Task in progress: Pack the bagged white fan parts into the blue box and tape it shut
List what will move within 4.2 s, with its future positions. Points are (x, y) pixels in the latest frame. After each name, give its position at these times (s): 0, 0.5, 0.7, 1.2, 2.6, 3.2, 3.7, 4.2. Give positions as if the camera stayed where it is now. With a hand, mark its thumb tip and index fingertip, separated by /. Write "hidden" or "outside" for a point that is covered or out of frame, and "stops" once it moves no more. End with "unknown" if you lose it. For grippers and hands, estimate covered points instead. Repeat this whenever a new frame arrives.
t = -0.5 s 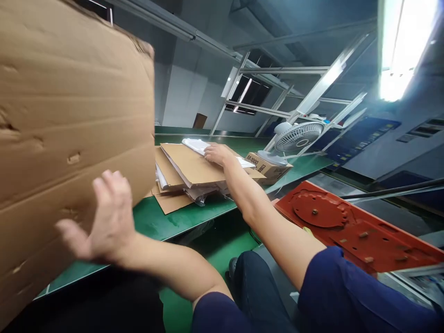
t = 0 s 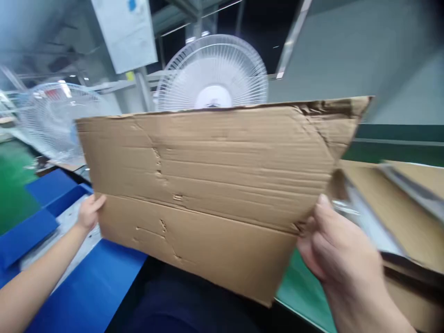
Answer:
creased brown cardboard sheet: (205, 194) (112, 237) (90, 234) (74, 282) (76, 232) (76, 229) (79, 226) (79, 226)
left hand: (105, 198)/(108, 197) (59, 215)/(57, 222) (15, 212)/(14, 217) (41, 244)/(33, 241) (87, 264)/(83, 250) (80, 252)/(79, 244) (89, 259)/(85, 245) (91, 251)/(88, 247)

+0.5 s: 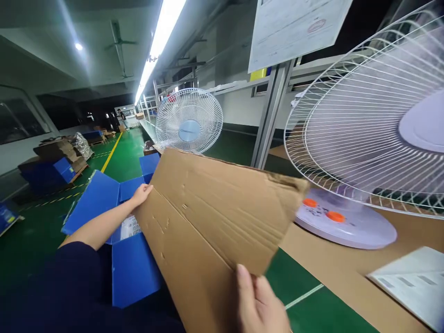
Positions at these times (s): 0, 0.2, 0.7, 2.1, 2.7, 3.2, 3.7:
creased brown cardboard sheet: (198, 231) (179, 215) (154, 239) (161, 202) (160, 200) stops
left hand: (155, 183)/(152, 187) (137, 170)/(135, 172) (139, 196)/(136, 191) (157, 229)/(157, 217) (155, 217)/(155, 210) (157, 225)/(157, 213) (162, 221)/(160, 217)
right hand: (226, 267)/(230, 292) (195, 250)/(193, 265) (180, 252)/(175, 265) (193, 266)/(190, 266) (197, 273)/(194, 272) (196, 268)/(194, 267) (198, 271)/(196, 269)

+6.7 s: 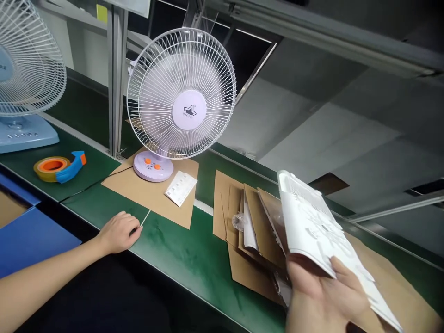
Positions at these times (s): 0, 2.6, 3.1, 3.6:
white plastic fan panel with round disc: (323, 240) hidden (150, 246) (145, 254)

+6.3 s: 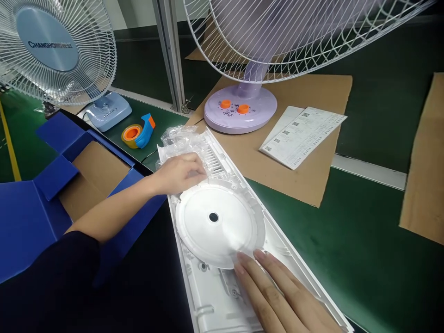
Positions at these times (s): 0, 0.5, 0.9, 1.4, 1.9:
left hand: (204, 177)/(203, 179) (212, 178)/(209, 179) (208, 166)/(204, 170) (214, 173)/(213, 177) (212, 172)/(208, 176)

